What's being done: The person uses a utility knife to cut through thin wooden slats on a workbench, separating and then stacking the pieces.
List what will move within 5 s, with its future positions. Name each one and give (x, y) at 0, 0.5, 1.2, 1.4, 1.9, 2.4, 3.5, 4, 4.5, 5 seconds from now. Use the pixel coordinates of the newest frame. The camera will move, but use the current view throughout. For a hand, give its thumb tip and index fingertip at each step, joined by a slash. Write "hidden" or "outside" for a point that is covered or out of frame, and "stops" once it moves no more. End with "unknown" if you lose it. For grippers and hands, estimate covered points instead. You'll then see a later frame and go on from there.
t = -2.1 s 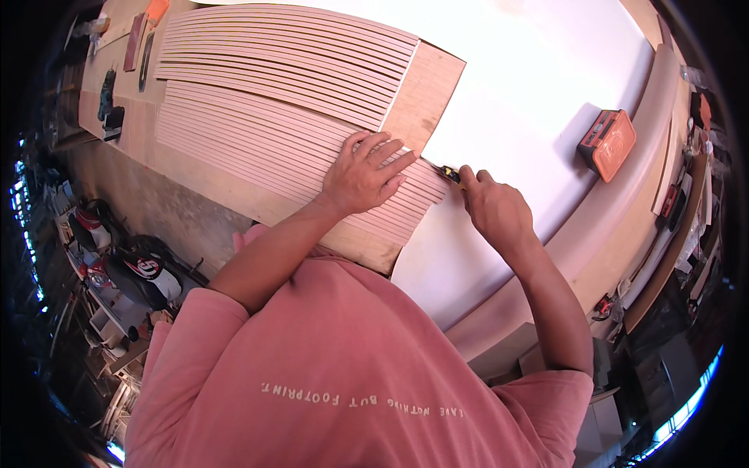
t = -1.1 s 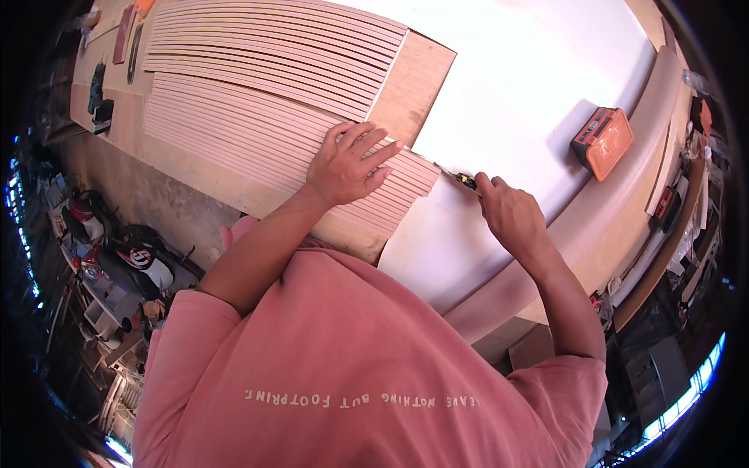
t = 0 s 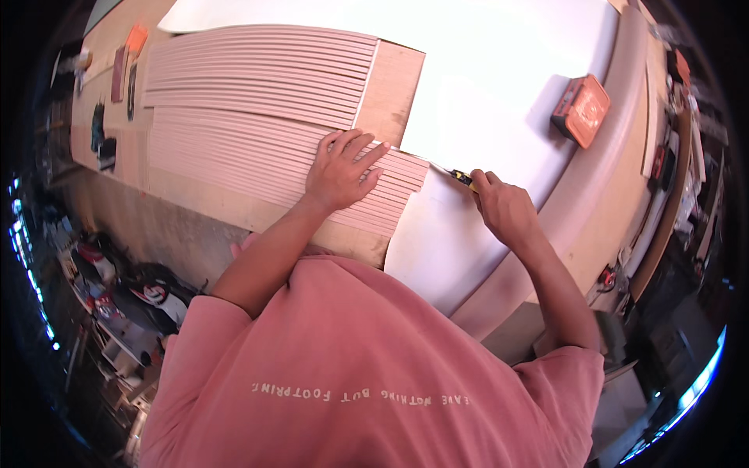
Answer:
yellow and black utility knife: (461, 178) (430, 193) (427, 193) (427, 193) (425, 189) (425, 189) (412, 216) (402, 231) (394, 245) (369, 282)
left hand: (376, 169)/(386, 145) (375, 165)/(381, 141) (413, 149)/(400, 145) (412, 148)/(399, 144) (413, 151)/(398, 145) (417, 152)/(401, 146) (417, 149)/(402, 142) (420, 149)/(406, 142) (422, 149)/(407, 140) (395, 167)/(396, 140)
right hand: (480, 192)/(482, 184) (420, 211)/(435, 200) (420, 212)/(434, 200) (419, 212)/(432, 202) (415, 211)/(425, 207) (421, 211)/(427, 208) (406, 237)/(412, 235) (393, 251)/(403, 249) (385, 264)/(392, 262) (357, 287)/(375, 283)

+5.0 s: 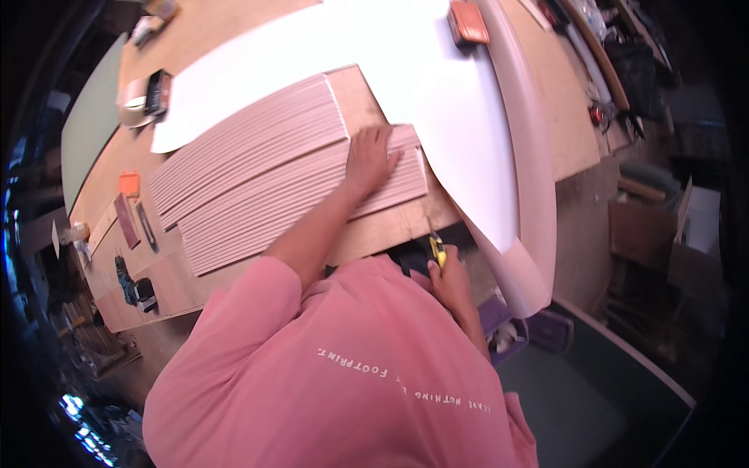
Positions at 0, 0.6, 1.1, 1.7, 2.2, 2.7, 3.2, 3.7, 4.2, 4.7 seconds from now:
yellow and black utility knife: (438, 248) (435, 190) (440, 189) (440, 196) (444, 175) (402, 155) (228, 205) (193, 225) (190, 230) (192, 231)
panel of thin wooden slats: (298, 197) (284, 210) (293, 207) (305, 222) (304, 213) (296, 222) (296, 213) stops
left hand: (395, 147)/(382, 129) (335, 191)/(312, 164) (212, 255)/(195, 266) (215, 271)/(198, 281) (219, 232)/(198, 227) (231, 229)/(207, 235) (224, 228)/(201, 233) (232, 228)/(205, 229) (227, 228)/(205, 231) (226, 227)/(207, 229)
right hand: (431, 258)/(443, 248) (422, 200)/(438, 183) (429, 197)/(446, 181) (426, 206)/(437, 189) (431, 185)/(440, 170) (404, 174)/(399, 152) (239, 210)/(232, 202) (199, 226)/(200, 216) (197, 231)/(199, 218) (197, 232)/(199, 218)

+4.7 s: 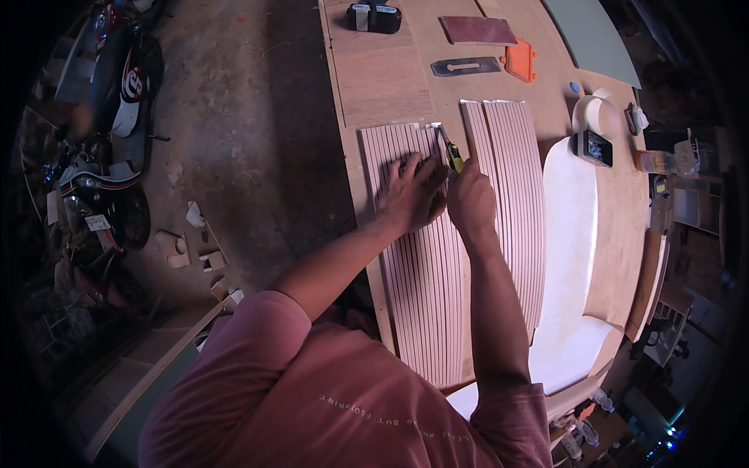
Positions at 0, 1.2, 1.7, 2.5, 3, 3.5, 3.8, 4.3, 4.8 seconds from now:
yellow and black utility knife: (454, 158) (447, 148) (446, 146) (450, 168) (462, 242) (463, 346) (458, 385) (457, 399) (474, 276)
left hand: (442, 203)/(445, 171) (437, 203)/(444, 172) (442, 199)/(444, 172) (438, 192)/(436, 157) (442, 184)/(449, 158) (438, 183)/(440, 153) (437, 179)/(442, 151) (432, 169)/(437, 142) (437, 181)/(436, 148)
right hand: (453, 169)/(466, 174) (447, 163)/(458, 165) (445, 164)/(458, 162) (455, 189)/(463, 183) (468, 262)/(471, 260) (463, 360)/(468, 359) (456, 397)/(460, 397) (456, 411)/(462, 408) (462, 297)/(472, 294)

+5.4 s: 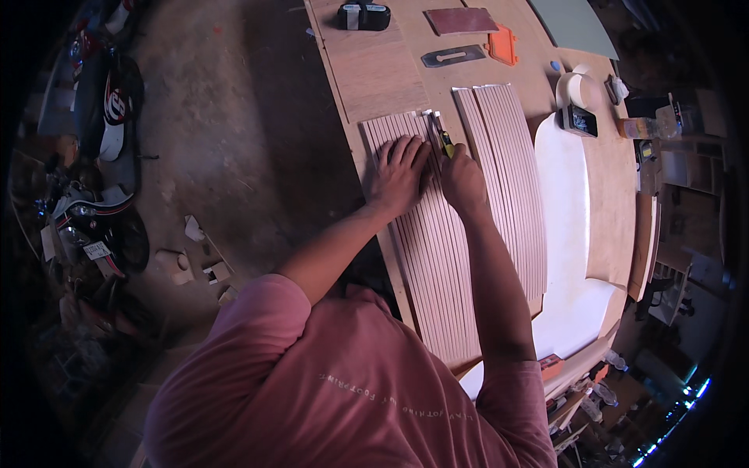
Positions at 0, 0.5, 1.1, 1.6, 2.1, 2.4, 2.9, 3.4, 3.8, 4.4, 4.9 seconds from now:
yellow and black utility knife: (446, 143) (441, 134) (456, 188) (478, 337) (477, 376) (484, 363) (473, 248) (445, 145) (441, 141) (437, 135) (464, 232)
thin wooden strip: hidden hidden hidden hidden (468, 268) (467, 248) (469, 232) stops
left hand: (428, 175)/(426, 145) (429, 175)/(431, 151) (426, 168)/(433, 142) (431, 170)/(433, 138) (429, 168)/(433, 137) (427, 165)/(437, 136) (432, 168)/(437, 131) (423, 173)/(426, 145) (427, 174)/(428, 143) (429, 172)/(426, 140) (437, 171)/(439, 138)
right hand: (444, 158)/(456, 156) (440, 151)/(452, 147) (459, 204)/(467, 196) (479, 351)/(485, 347) (476, 386)/(482, 384) (479, 373)/(488, 371) (466, 261)/(477, 257) (442, 157)/(453, 157) (441, 156)/(452, 154) (442, 153)/(451, 140) (464, 247)/(476, 237)

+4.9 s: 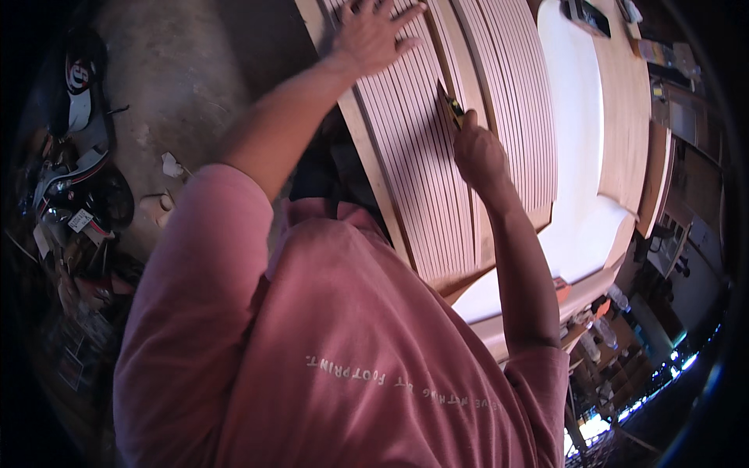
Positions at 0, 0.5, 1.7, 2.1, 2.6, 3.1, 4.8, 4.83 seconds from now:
yellow and black utility knife: (455, 112) (473, 280) (480, 157) (424, 12) (413, 6) (439, 67) (415, 12) (414, 12)
thin wooden strip: (467, 123) (467, 123) (470, 97) hidden hidden hidden hidden hidden
thin wooden strip: hidden (453, 157) (460, 98) hidden hidden hidden hidden hidden
left hand: (415, 38)/(415, 2) (411, 36)/outside (409, 39)/outside (396, 43)/(393, 8) (402, 43)/(395, 8) (405, 36)/(397, 1) (394, 47)/(391, 7) (394, 47)/(391, 7)
right hand: (457, 130)/(471, 120) (472, 293)/(479, 291) (471, 169)/(485, 164) (419, 26)/(437, 24) (414, 21)/(431, 18) (448, 87)/(456, 75) (411, 25)/(428, 25) (411, 25)/(429, 25)

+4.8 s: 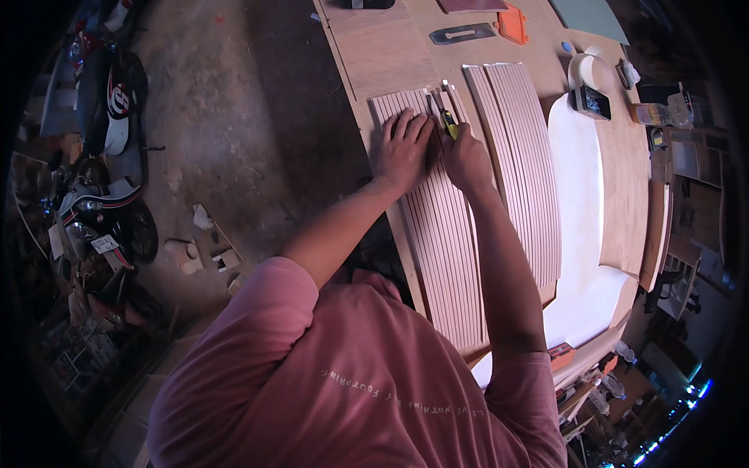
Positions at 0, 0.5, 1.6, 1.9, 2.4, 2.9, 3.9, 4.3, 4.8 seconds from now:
yellow and black utility knife: (449, 124) (450, 123) (443, 119) (459, 180) (479, 335) (478, 368) (482, 276) (495, 279) (455, 144)
thin wooden strip: hidden hidden hidden (460, 222) (460, 222) (460, 222) (460, 222) (468, 198) hidden
left hand: (431, 155)/(431, 119) (435, 157)/(431, 120) (436, 153)/(431, 118) (434, 143)/(431, 113) (435, 143)/(439, 111) (434, 138)/(435, 108) (437, 144)/(440, 112) (439, 147)/(437, 113) (429, 150)/(429, 120)
right hand: (446, 137)/(460, 136) (445, 136)/(459, 134) (445, 136)/(454, 132) (467, 198)/(470, 196) (478, 348)/(484, 344) (479, 378)/(484, 377) (477, 285)/(491, 284) (489, 286)/(500, 286) (451, 162)/(461, 154)

